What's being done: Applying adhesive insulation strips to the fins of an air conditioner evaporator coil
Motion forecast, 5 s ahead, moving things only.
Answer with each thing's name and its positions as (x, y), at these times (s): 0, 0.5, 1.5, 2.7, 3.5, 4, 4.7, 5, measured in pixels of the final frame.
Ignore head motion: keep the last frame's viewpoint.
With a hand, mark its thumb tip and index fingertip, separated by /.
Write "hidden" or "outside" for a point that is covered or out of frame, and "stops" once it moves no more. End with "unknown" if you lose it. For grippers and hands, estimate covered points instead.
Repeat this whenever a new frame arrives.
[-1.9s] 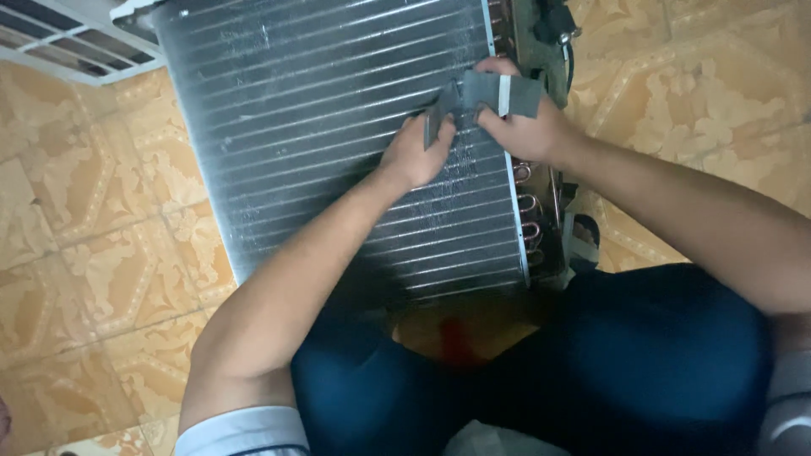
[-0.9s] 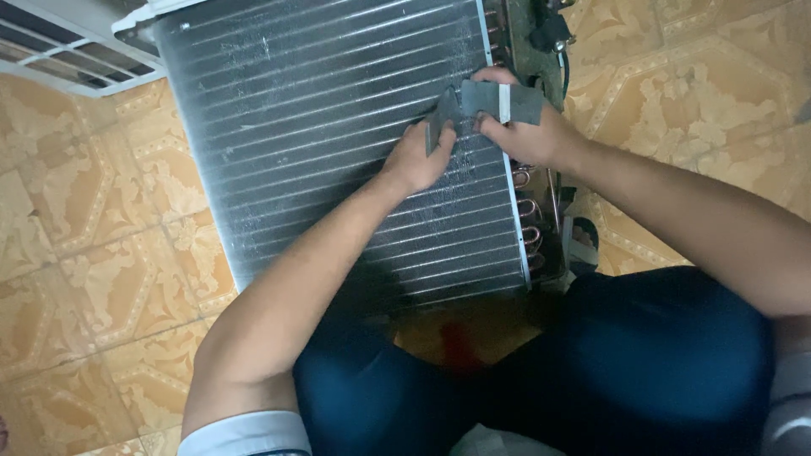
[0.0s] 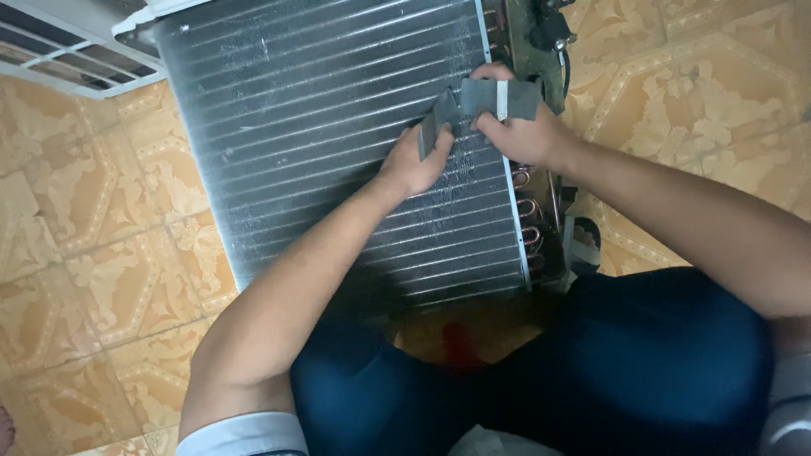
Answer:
left hand: (444, 132)/(448, 152) (444, 131)/(448, 156) (448, 128)/(454, 136) (429, 131)/(434, 151) (443, 124)/(445, 146) (445, 120)/(448, 145) (448, 124)/(450, 137) (448, 126)/(450, 133)

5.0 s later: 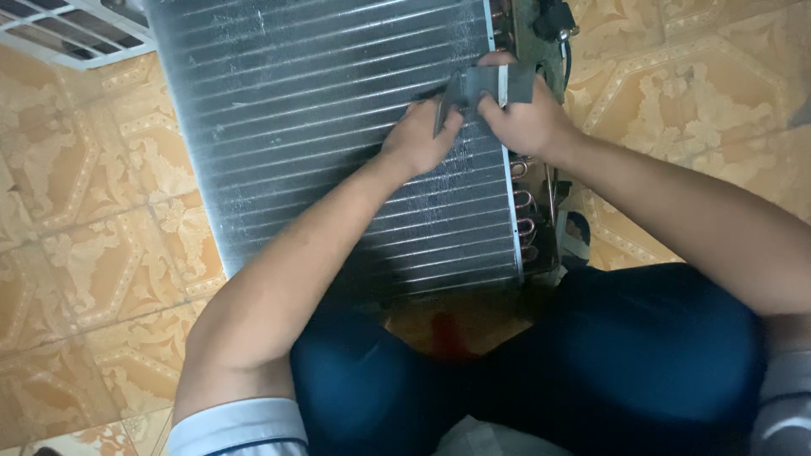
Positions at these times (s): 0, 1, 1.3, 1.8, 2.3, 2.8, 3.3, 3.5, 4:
left hand: (453, 115)/(455, 122) (450, 117)/(451, 139) (452, 116)/(451, 137) (451, 114)/(453, 135) (453, 111)/(455, 130) (448, 104)/(454, 117) (451, 109)/(457, 125) (453, 109)/(457, 120) (451, 108)/(453, 127)

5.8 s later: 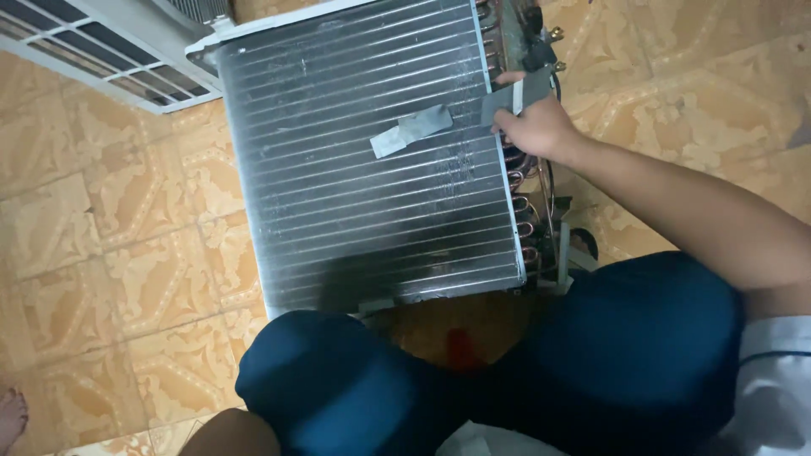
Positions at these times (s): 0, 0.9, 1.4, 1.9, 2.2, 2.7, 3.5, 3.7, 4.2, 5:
plain gray metal strip: (411, 132) (411, 132) (411, 132) (411, 132) (411, 132) (418, 149) (418, 92) (408, 116) (374, 143) (422, 182)
gray metal strip with white band: (517, 96) (516, 104) (515, 104) (506, 103) (520, 76) (528, 100) (523, 118) (520, 116) (520, 121) (523, 186)
left hand: (629, 236)/(579, 281) (362, 214)/(368, 224) unknown
right hand: (505, 115)/(500, 80) (501, 121)/(495, 90) (502, 121)/(498, 85) (494, 117)/(485, 87) (497, 76)/(492, 70) (505, 102)/(504, 83) (511, 126)/(516, 105) (513, 127)/(511, 130) (520, 129)/(537, 102) (528, 179)/(520, 152)

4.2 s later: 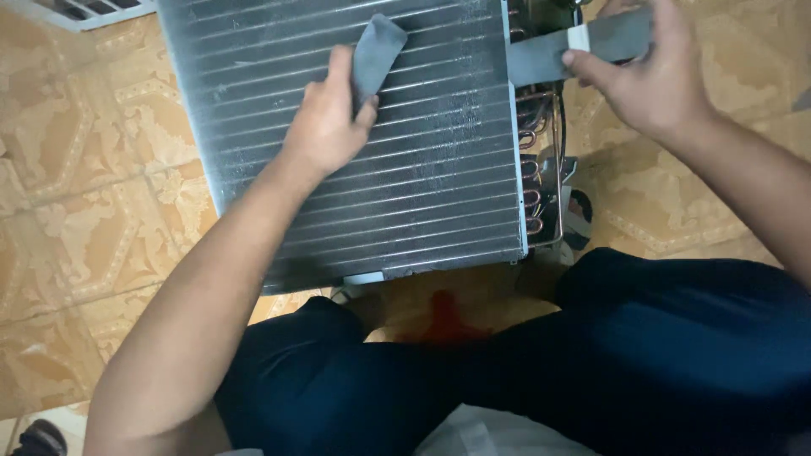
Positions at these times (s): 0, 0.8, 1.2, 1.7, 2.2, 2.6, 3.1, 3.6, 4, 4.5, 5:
plain gray metal strip: (369, 72) (434, 132) (427, 153) (433, 125) (438, 139) (442, 138) (448, 140) (456, 143) stops
gray metal strip with white band: (579, 46) (559, 136) (563, 152) (530, 108) (527, 134) (519, 148) stops
left hand: (368, 104)/(357, 52) (430, 140)/(437, 133) (432, 148)/(443, 155) (443, 109)/(449, 106) (447, 112)/(456, 100) (447, 109)/(455, 103) (449, 116)/(464, 109) (463, 110)/(467, 117) (464, 121)/(475, 121) (461, 119)/(471, 118) (463, 113)/(470, 112)
right hand: (575, 57)/(612, 17) (570, 128)/(559, 88) (584, 152)/(572, 152) (523, 116)/(520, 113) (511, 123)/(515, 125) (503, 134)/(515, 143) (504, 130)/(500, 139) (500, 126)/(493, 134) (502, 127)/(496, 135) (503, 133)/(494, 136) (501, 127)/(501, 138)

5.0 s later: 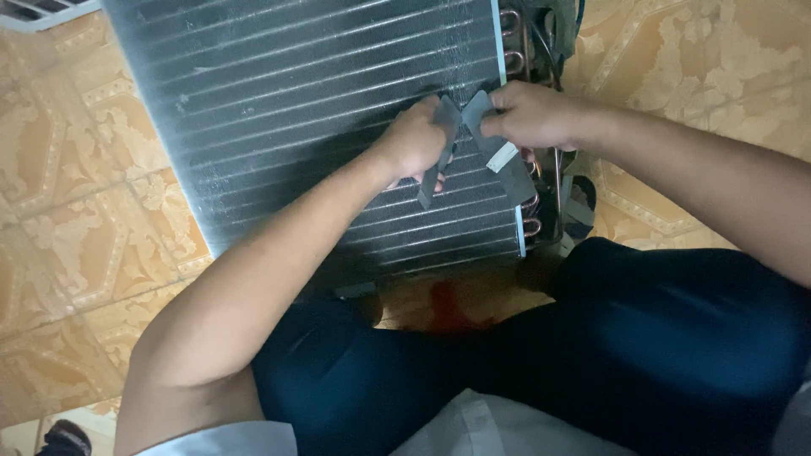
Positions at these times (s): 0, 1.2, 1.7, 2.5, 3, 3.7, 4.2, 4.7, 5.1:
plain gray metal strip: (440, 149) (416, 118) (429, 158) (437, 159) (437, 159) (441, 158) (429, 151) (426, 144) (427, 142)
left hand: (445, 121)/(454, 117) (422, 87)/(434, 74) (439, 139)/(453, 132) (448, 138)/(449, 132) (447, 133)/(447, 130) (451, 134)/(453, 131) (440, 127)/(446, 114) (436, 119)/(441, 106) (438, 117)/(441, 108)
right hand: (485, 130)/(486, 141) (487, 116)/(472, 119) (488, 139)/(490, 110) (479, 134)/(486, 124) (477, 135)/(487, 131) (474, 136)/(491, 144) (480, 115)/(485, 119) (481, 123)/(484, 111) (477, 123)/(486, 99)

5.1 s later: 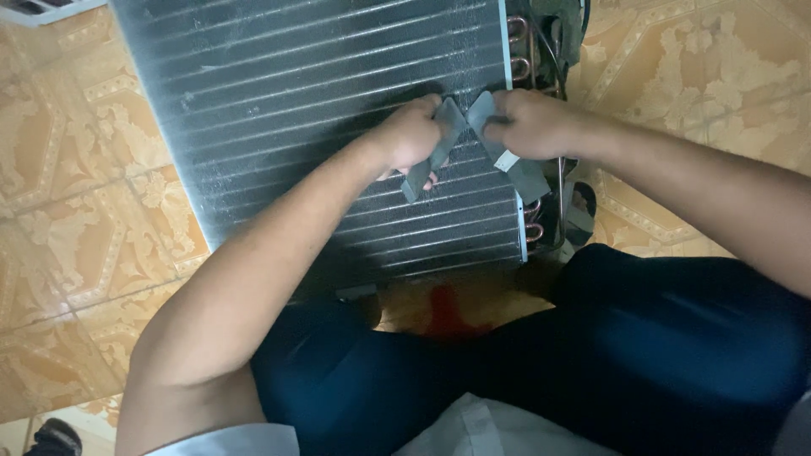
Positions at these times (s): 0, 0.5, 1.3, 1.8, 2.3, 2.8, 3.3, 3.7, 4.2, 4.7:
plain gray metal strip: (435, 149) (436, 150) (436, 146) (436, 144) (430, 129) (430, 124) (426, 130) (424, 129) (422, 141) (421, 145)
gray metal strip with white band: (506, 152) (504, 156) (503, 154) (506, 154) (508, 116) (512, 119) (518, 125) (514, 126) (529, 137) (528, 142)
left hand: (446, 125)/(448, 116) (444, 121)/(443, 113) (442, 124)/(449, 112) (449, 121)/(451, 110) (447, 112)/(449, 96) (441, 121)/(447, 107) (440, 126)/(444, 116) (446, 113)/(440, 97) (439, 129)/(444, 130) (437, 127)/(443, 129)
right hand: (485, 131)/(494, 108) (487, 135)/(487, 122) (488, 132)/(485, 124) (486, 132)/(484, 117) (497, 91)/(496, 82) (491, 99)/(481, 90) (485, 94)/(476, 103) (486, 98)/(480, 107) (492, 120)/(495, 130) (492, 123)/(502, 134)

